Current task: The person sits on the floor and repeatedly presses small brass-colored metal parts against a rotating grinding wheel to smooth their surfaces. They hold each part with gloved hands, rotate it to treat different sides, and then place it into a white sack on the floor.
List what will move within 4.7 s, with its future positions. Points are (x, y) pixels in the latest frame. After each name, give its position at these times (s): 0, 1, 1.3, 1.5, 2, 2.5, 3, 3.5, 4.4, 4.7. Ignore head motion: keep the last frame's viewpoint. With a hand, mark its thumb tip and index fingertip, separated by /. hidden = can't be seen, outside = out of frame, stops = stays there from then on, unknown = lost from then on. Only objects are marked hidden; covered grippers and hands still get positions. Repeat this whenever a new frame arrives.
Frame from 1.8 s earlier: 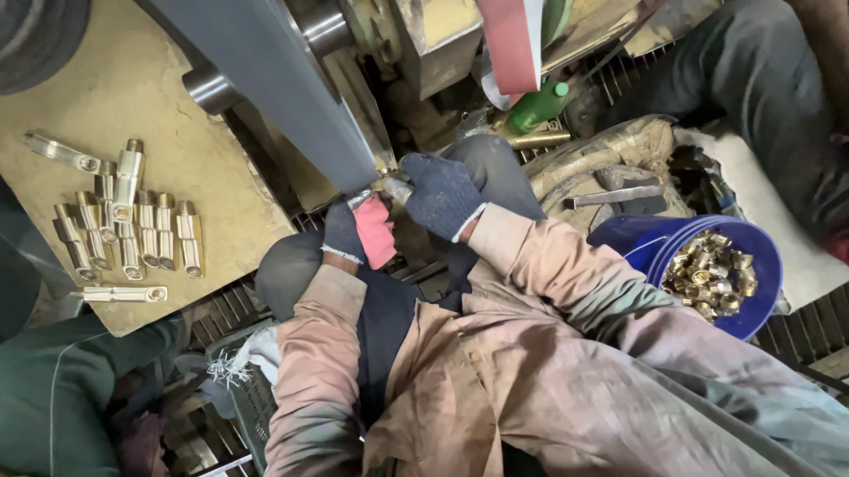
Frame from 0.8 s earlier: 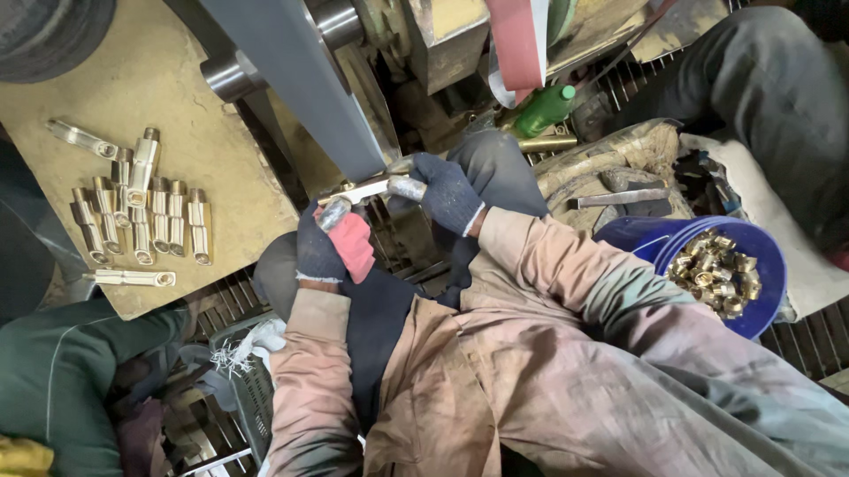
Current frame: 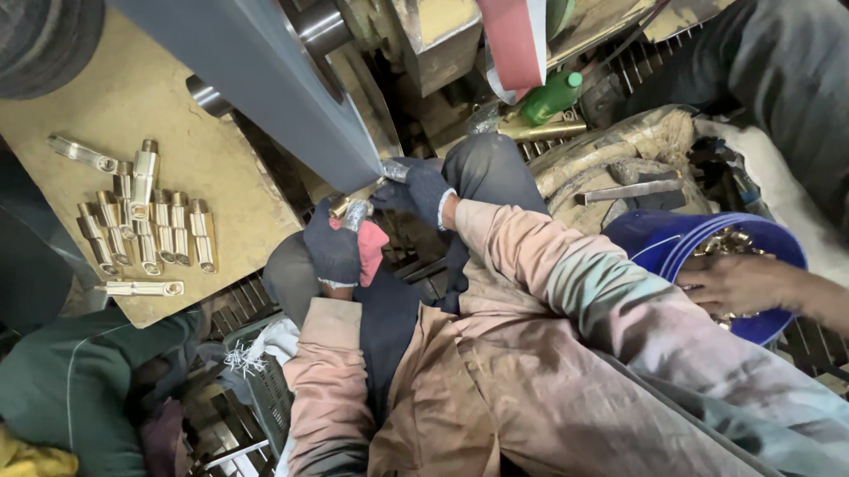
brass faucet part: (361, 193) (431, 228) (431, 273) (425, 277) (388, 204) (379, 182) (381, 182) (387, 195) (349, 204) (350, 203)
left hand: (354, 209)/(355, 211) (419, 285)/(417, 276) (393, 280)/(384, 253) (378, 282)/(374, 262) (344, 229)/(351, 219) (348, 201)/(357, 201) (367, 195)/(376, 191) (367, 203)/(379, 194) (308, 224)/(321, 227) (325, 224)/(327, 218)
right hand: (384, 162)/(380, 170) (443, 223)/(413, 218) (435, 260)/(427, 267) (441, 255)/(420, 261) (418, 199)/(399, 184) (400, 175)/(387, 160) (394, 188)/(393, 155) (394, 209)/(402, 176) (378, 185)/(371, 192) (375, 184)/(364, 186)

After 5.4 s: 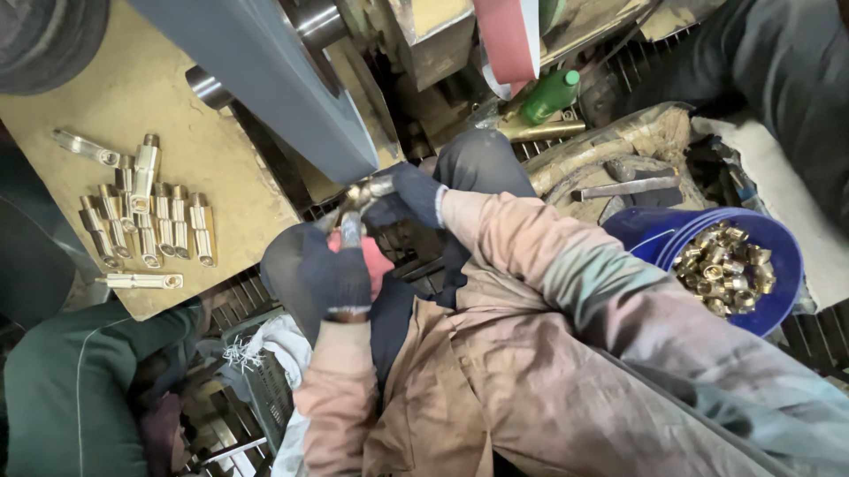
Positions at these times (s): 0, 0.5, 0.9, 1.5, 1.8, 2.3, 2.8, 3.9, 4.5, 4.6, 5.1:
brass faucet part: (356, 199) (407, 254) (403, 245) (378, 179) (378, 171) (378, 179) (419, 242) (390, 178) (397, 176) (391, 176) (401, 174)
left hand: (347, 225)/(349, 217) (364, 283)/(367, 271) (366, 272)/(370, 259) (352, 204)/(349, 200) (352, 201)/(354, 199) (341, 202)/(351, 199) (374, 254)/(377, 238) (366, 181)/(371, 178) (370, 180)/(377, 173) (362, 181)/(370, 172) (377, 181)/(373, 172)
right hand: (370, 189)/(358, 194) (432, 259)/(406, 226) (432, 249)/(410, 218) (397, 171)/(387, 160) (395, 166)/(392, 162) (401, 172)/(395, 164) (449, 266)/(427, 221) (402, 178)/(399, 156) (412, 174)/(416, 148) (402, 172)/(400, 154) (421, 172)/(422, 165)

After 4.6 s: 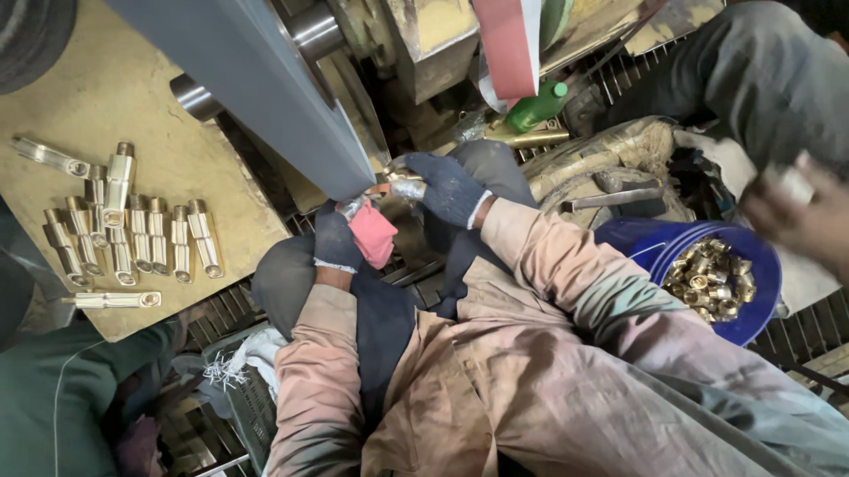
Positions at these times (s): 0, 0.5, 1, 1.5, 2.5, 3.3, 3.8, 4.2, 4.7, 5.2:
brass faucet part: (382, 187) (393, 185) (384, 183) (377, 189) (392, 184) (429, 269) (383, 205) (369, 188) (381, 219) (377, 214)
left hand: (351, 190)/(359, 181) (367, 191)/(362, 182) (358, 197)/(361, 186) (350, 201)/(354, 189) (372, 197)/(372, 190) (358, 285)/(361, 272) (339, 226)/(346, 219) (338, 212)/(344, 205) (349, 225)/(355, 209) (352, 212)/(355, 200)
right hand: (395, 185)/(393, 165) (415, 184)/(415, 176) (402, 182)/(406, 174) (389, 181)/(396, 176) (415, 182)/(411, 173) (469, 285)/(444, 247) (412, 203)/(394, 179) (395, 177)/(390, 173) (415, 247)/(410, 230) (389, 250)/(388, 227)

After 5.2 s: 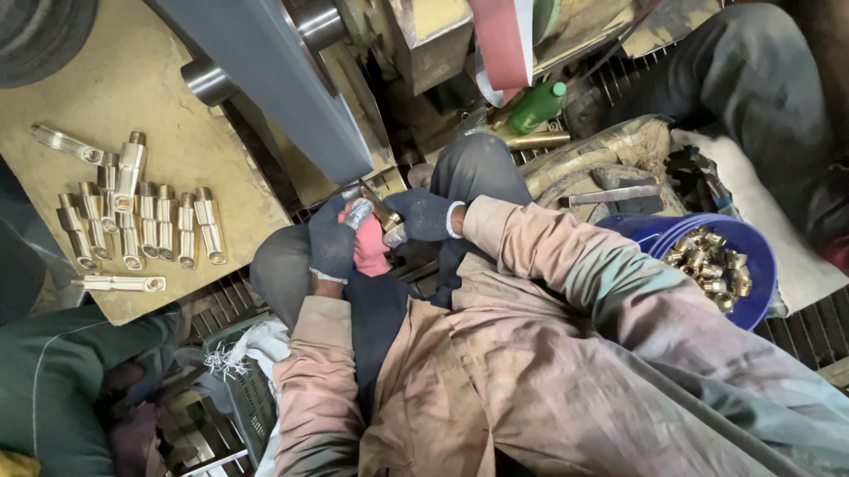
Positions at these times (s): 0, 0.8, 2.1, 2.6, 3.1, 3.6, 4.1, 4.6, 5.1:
brass faucet part: (378, 208) (382, 216) (258, 355) (316, 386) (319, 386) hidden hidden hidden hidden
left hand: (353, 206)/(357, 194) (356, 208)/(357, 187) (244, 374)/(235, 375) (341, 364)/(337, 368) (355, 377)/(348, 383) (251, 350)/(245, 342) (297, 319)/(272, 309) (224, 252)/(216, 244) (229, 235)/(219, 230)
right hand: (389, 243)/(388, 220) (397, 241)/(387, 224) (408, 249)/(396, 231) (413, 244)/(406, 230) (414, 240)/(412, 226) (411, 236)/(412, 225) (404, 238)/(400, 225) stops

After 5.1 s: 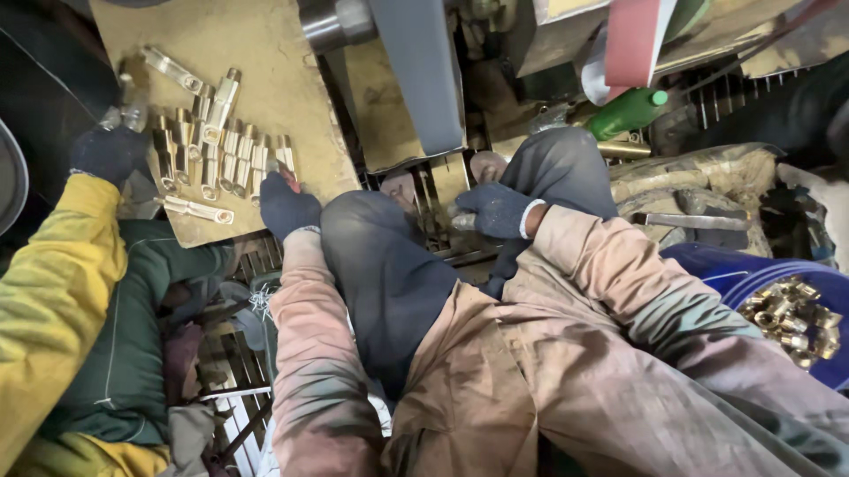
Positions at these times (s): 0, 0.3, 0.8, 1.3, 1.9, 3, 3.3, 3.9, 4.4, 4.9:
brass faucet part: (287, 162) (298, 183) (295, 242) (437, 253) (460, 258) (462, 156) (456, 155) (459, 153) (448, 157) (468, 202)
left hand: (295, 184)/(288, 178) (300, 210)/(288, 194) (299, 271)/(294, 259) (404, 271)/(397, 255) (428, 273)/(428, 257) (427, 177)/(425, 172) (425, 175)/(423, 178) (428, 158)/(429, 152) (425, 154)/(430, 162) (424, 200)/(440, 194)
right hand: (457, 223)/(456, 213) (457, 222)/(455, 211) (456, 221)/(452, 209) (470, 255)/(432, 220) (475, 280)/(451, 221) (492, 147)/(481, 131) (482, 142)/(476, 135) (483, 148)/(483, 142) (460, 159)/(482, 149) (486, 218)/(485, 184)

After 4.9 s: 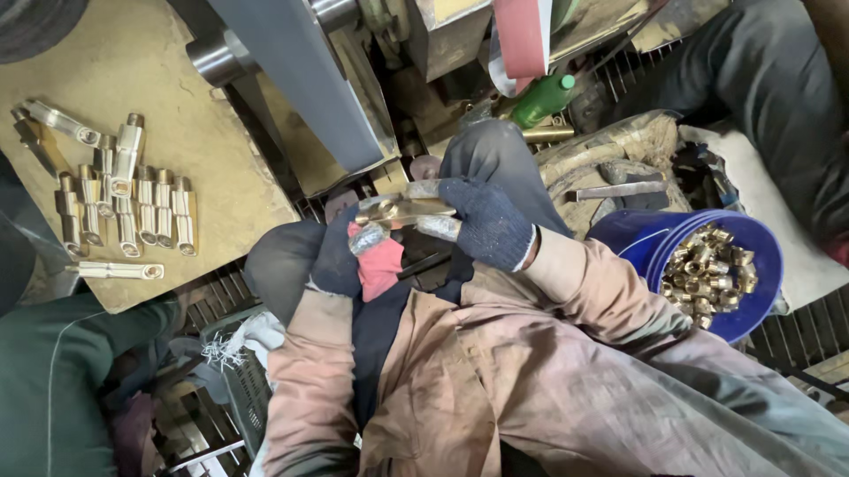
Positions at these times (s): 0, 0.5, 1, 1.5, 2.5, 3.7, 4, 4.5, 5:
brass faucet part: (405, 211) (361, 181) (359, 180) (352, 187) (427, 266) (379, 169) (382, 169) (379, 171) (373, 215)
left hand: (364, 215)/(380, 207) (326, 190)/(337, 194) (326, 190)/(338, 182) (351, 194)/(343, 188) (401, 280)/(393, 246) (328, 180)/(345, 191) (339, 179)/(356, 187) (356, 176)/(375, 181) (319, 233)/(335, 227)
right hand: (423, 223)/(416, 191) (390, 172)/(388, 161) (390, 153)/(381, 154) (370, 152)/(360, 164) (439, 268)/(421, 257) (397, 168)/(386, 150) (395, 174)/(390, 148) (382, 182)/(394, 159) (413, 223)/(392, 196)

